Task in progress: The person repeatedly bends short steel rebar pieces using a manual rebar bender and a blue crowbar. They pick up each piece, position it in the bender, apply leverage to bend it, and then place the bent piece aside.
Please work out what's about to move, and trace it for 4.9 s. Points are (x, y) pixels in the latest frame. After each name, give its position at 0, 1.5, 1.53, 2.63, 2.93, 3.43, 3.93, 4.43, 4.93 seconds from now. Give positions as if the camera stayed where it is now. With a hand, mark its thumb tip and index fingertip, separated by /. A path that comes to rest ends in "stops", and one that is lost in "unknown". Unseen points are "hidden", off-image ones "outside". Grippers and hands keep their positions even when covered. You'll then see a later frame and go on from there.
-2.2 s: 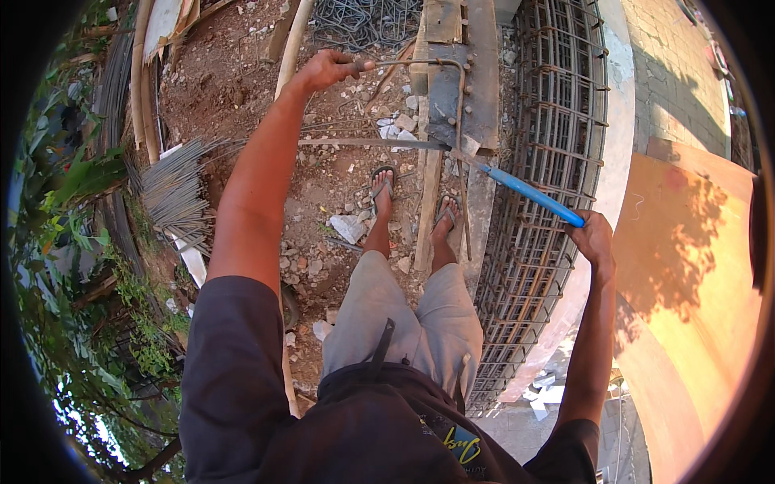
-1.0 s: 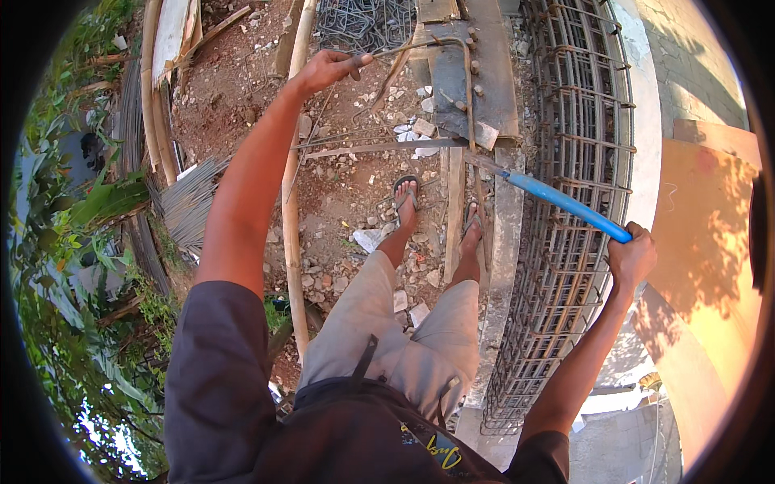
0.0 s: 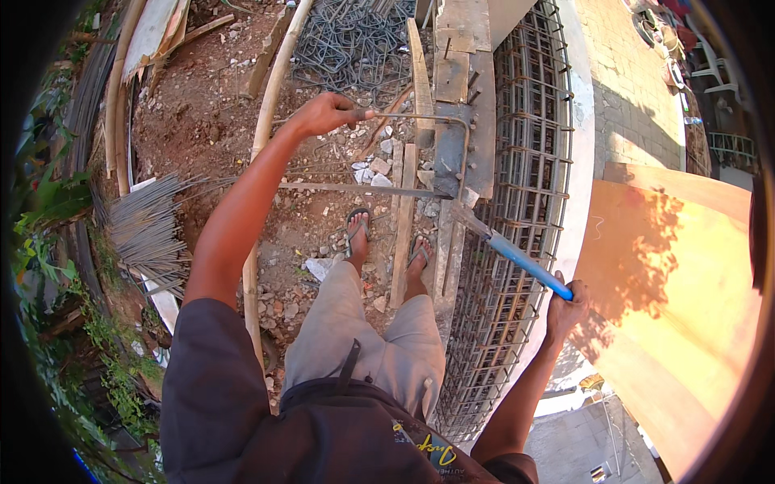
blue-handled rebar bending bar: (516, 255) (535, 253) (532, 253) (507, 231) (516, 224) (514, 227) (508, 229) (508, 231) (467, 263)
short steel rebar piece: (464, 123) (462, 141) (467, 139) (458, 130) (454, 127) (457, 126) (456, 126) (460, 131) (466, 144)
left hand: (370, 117)/(348, 128) (398, 139)/(383, 144) (399, 141)/(384, 146) (406, 128)/(384, 126) (403, 126)/(380, 122) (401, 121)/(383, 122) (396, 124)/(375, 115) (438, 273)/(441, 301) (383, 245)/(361, 271)
right hand: (560, 279)/(566, 298) (475, 300)/(465, 297) (475, 295)/(465, 293) (537, 274)/(549, 287) (563, 257)/(571, 258) (551, 264)/(562, 265) (538, 267)/(552, 277) (538, 269)/(550, 280) (462, 306)/(467, 325)

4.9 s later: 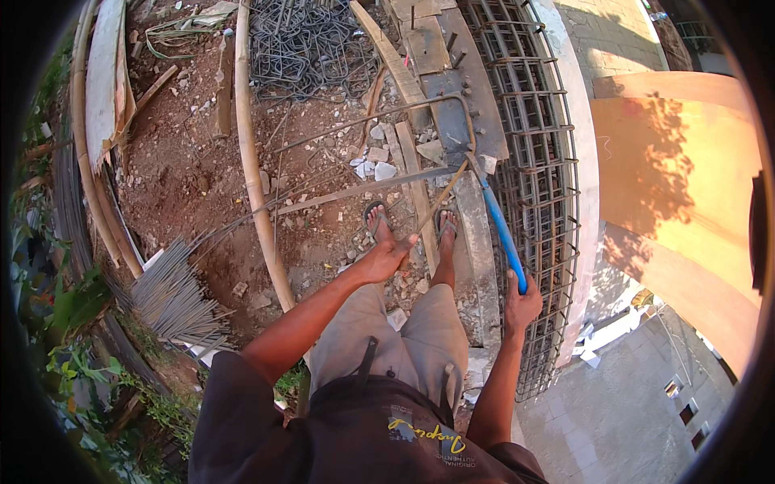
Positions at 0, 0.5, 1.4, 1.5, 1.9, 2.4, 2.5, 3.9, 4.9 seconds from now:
blue-handled rebar bending bar: (500, 226) (512, 225) (454, 231) (437, 226) (460, 233) (448, 230) (444, 228) (521, 225) (534, 189)
short steel rebar piece: (465, 109) (468, 101) (465, 109) (465, 107) (467, 107) (474, 109) (469, 108) (445, 55) (441, 75)
left hand: (415, 236)/(400, 269) (423, 240)/(418, 268) (374, 204)/(361, 214) (363, 187)/(348, 196) (409, 157)/(376, 111) (390, 146)/(383, 105) (399, 157)/(394, 128) (401, 21)/(400, 40) (399, 26)/(383, 41)
right hand: (508, 271)/(518, 288) (529, 283)/(536, 296) (432, 309)/(443, 322) (403, 302)/(415, 316) (412, 294)/(417, 313) (391, 289)/(397, 304) (400, 289)/(410, 304) (530, 289)/(533, 302) (576, 216)/(587, 217)

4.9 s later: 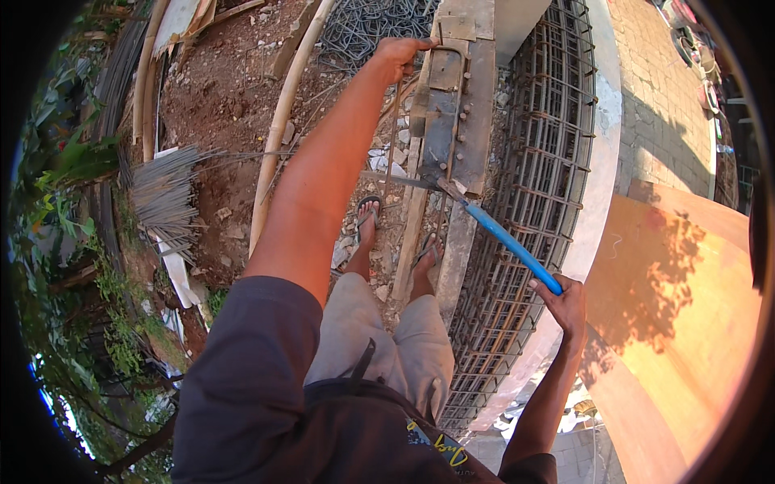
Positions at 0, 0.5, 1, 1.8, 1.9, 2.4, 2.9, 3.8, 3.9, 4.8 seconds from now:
blue-handled rebar bending bar: (505, 238) (513, 235) (521, 231) (464, 252) (453, 253) (457, 254) (431, 253) (418, 263) (416, 264) (370, 220)
short steel rebar piece: (459, 97) (462, 97) (466, 97) (460, 93) (463, 90) (462, 90) (447, 108) (440, 117) (439, 117) (429, 105)
left hand: (438, 40)/(418, 49) (439, 38)/(431, 52) (441, 38)/(426, 51) (437, 35)/(427, 45) (437, 34)/(424, 44) (439, 37)/(424, 49) (420, 30)/(403, 46) (418, 34)/(401, 54) (418, 33)/(401, 55) (432, 33)/(415, 49)
right hand: (535, 283)/(548, 289) (544, 278)/(565, 296) (553, 270)/(573, 287) (479, 296)/(486, 322) (456, 300)/(461, 324) (453, 322)/(460, 337) (431, 317)/(441, 330) (426, 332)/(441, 345) (423, 333)/(438, 345) (322, 268)/(326, 285)

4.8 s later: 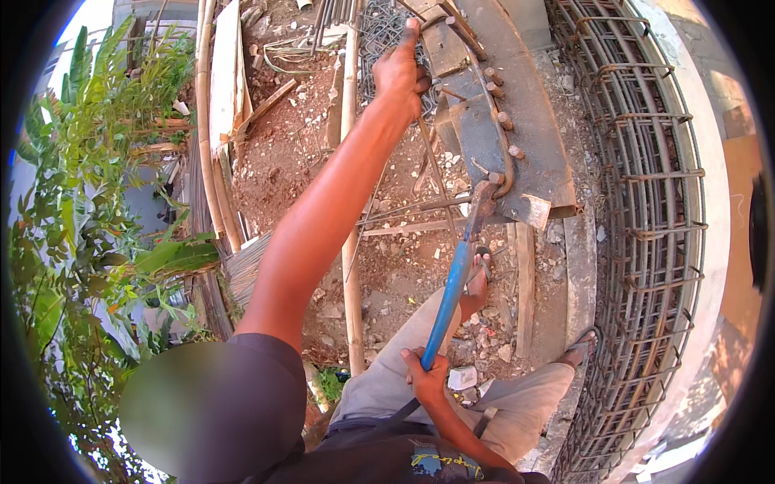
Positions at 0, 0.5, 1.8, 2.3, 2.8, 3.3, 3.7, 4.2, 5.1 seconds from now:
blue-handled rebar bending bar: (455, 282) (494, 303) (497, 311) (561, 374) (572, 335) (620, 288) (641, 267) (631, 268) (553, 318)
short steel rebar piece: (466, 111) (479, 106) (459, 116) (438, 181) (453, 162) (453, 164) (462, 161) stops
left hand: (413, 22)/(412, 51) (428, 21)/(431, 42) (387, 20)/(399, 38) (360, 196)/(374, 190) (375, 172)/(386, 176) (382, 139)/(380, 154) (387, 141)/(387, 155) (394, 136)/(399, 151) (407, 133)/(400, 147)
right hand: (403, 351)/(409, 370) (445, 383)/(451, 403) (449, 394)/(453, 407) (468, 424)/(467, 437) (503, 434)/(509, 441) (655, 373)/(664, 385) (693, 332)/(708, 345) (677, 329)/(693, 346) (548, 393)/(564, 411)

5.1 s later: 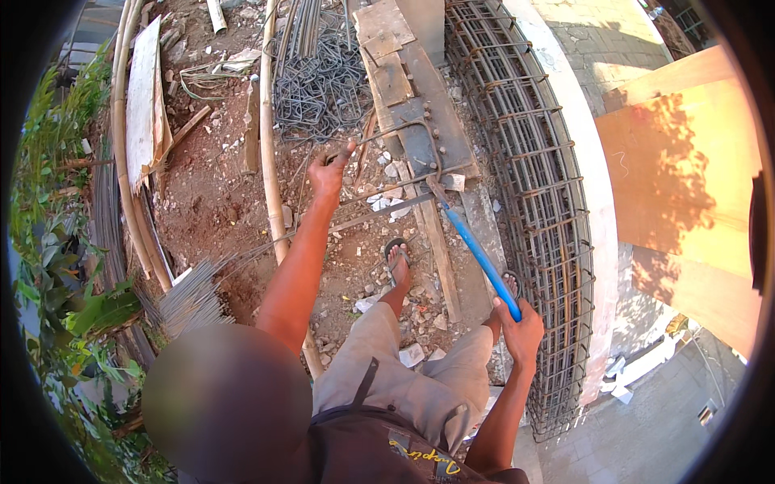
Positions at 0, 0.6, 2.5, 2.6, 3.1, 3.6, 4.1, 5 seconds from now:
blue-handled rebar bending bar: (478, 254) (456, 257) (505, 149) (498, 147) (499, 153) (489, 134) stops
short steel rebar piece: (387, 161) (375, 161) (393, 196) (392, 195) (394, 130) (398, 129) (408, 129) (409, 127)
left hand: (352, 145)/(342, 157) (341, 142)/(334, 158) (325, 228)/(338, 233) (327, 228)/(341, 234) (337, 99)/(347, 104) (356, 81)/(368, 85) (384, 74)/(383, 85) (383, 75)/(378, 85)
right hand: (495, 303)/(512, 316) (482, 323)/(496, 335) (479, 205)/(487, 184) (475, 201)/(482, 180) (467, 194)/(472, 195) (458, 178)/(464, 180) (456, 182)/(465, 184) (465, 189)/(473, 189)

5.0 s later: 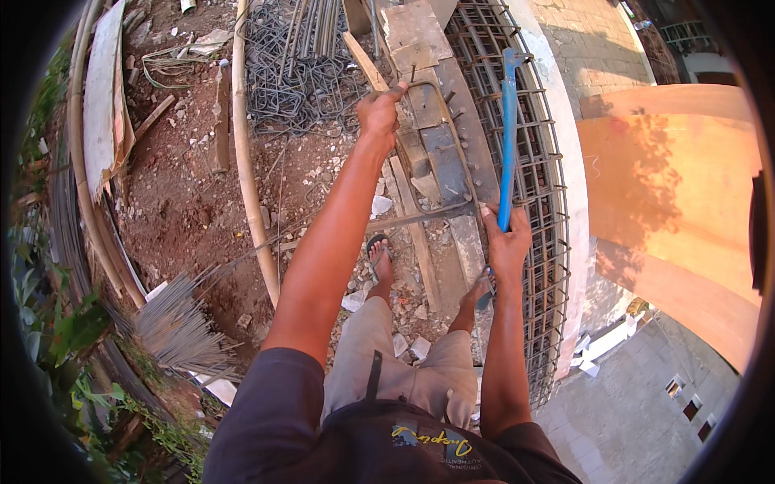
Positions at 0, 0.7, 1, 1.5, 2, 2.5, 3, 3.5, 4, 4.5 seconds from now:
blue-handled rebar bending bar: (509, 163) (529, 236) (534, 224) (524, 229) (477, 265) (498, 268) (481, 266) (429, 288) (411, 254) (514, 280)
short steel rebar piece: (434, 148) (415, 145) (411, 144) (415, 143) (411, 142) (411, 142) (405, 141) (408, 150) (415, 143) (375, 327)
left hand: (404, 84)/(397, 95) (390, 83)/(385, 93) (386, 82)/(383, 87) (392, 80)/(385, 90) (385, 75)/(380, 86) (390, 80)/(383, 88) (376, 78)/(372, 91) (376, 79)/(380, 85) (385, 80)/(384, 91) (335, 306)/(348, 288)
right hand: (489, 215)/(494, 213) (568, 261)/(583, 267) (577, 244)/(589, 246) (576, 252)/(582, 256) (511, 314)/(515, 318) (532, 323)/(541, 326) (507, 328)/(520, 336) (427, 352)/(435, 359) (390, 307)/(396, 318) (493, 327)/(496, 339)

